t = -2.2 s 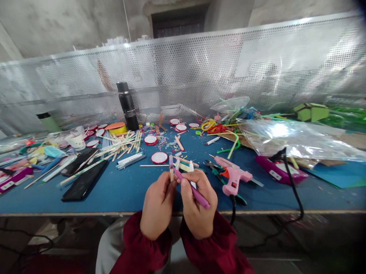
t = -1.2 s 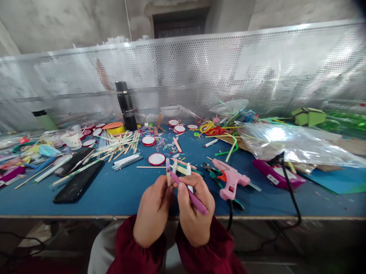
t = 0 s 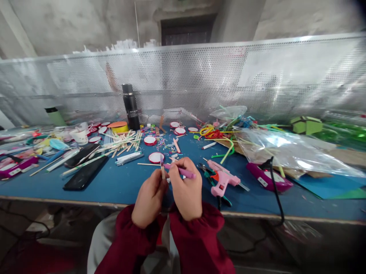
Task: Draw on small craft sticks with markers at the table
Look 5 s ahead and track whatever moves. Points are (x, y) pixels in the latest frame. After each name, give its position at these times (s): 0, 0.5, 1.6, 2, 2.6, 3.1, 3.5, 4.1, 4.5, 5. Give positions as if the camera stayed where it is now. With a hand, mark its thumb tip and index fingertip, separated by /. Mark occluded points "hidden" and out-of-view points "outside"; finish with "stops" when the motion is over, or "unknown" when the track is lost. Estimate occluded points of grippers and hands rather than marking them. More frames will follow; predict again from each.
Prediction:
purple marker: (180, 170) (184, 164) (188, 164) stops
right hand: (173, 165)/(172, 171) (176, 157)/(177, 165) (182, 155)/(181, 165) (182, 154)/(182, 167) stops

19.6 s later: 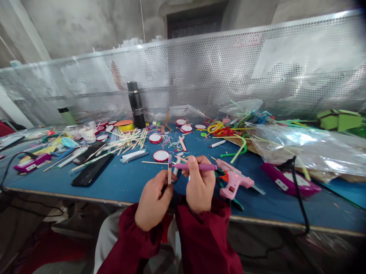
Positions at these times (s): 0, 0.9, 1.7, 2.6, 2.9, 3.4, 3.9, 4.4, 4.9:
purple marker: (194, 167) (194, 167) (193, 167) (188, 168) (185, 168) (185, 171) stops
small wooden craft stick with purple tip: (170, 169) (169, 168) (169, 168) (163, 170) (162, 171) (163, 173) stops
left hand: (171, 185)/(177, 181) (175, 182)/(176, 182) (175, 180)/(175, 183) (169, 183)/(169, 189) (168, 182)/(165, 189) (166, 186)/(166, 191) (165, 188)/(166, 192) (165, 187)/(170, 187) (166, 186)/(167, 192)
right hand: (192, 155)/(189, 167) (191, 155)/(187, 167) (191, 155)/(187, 168) (185, 156)/(182, 169) (181, 156)/(179, 168) (182, 159)/(180, 172) stops

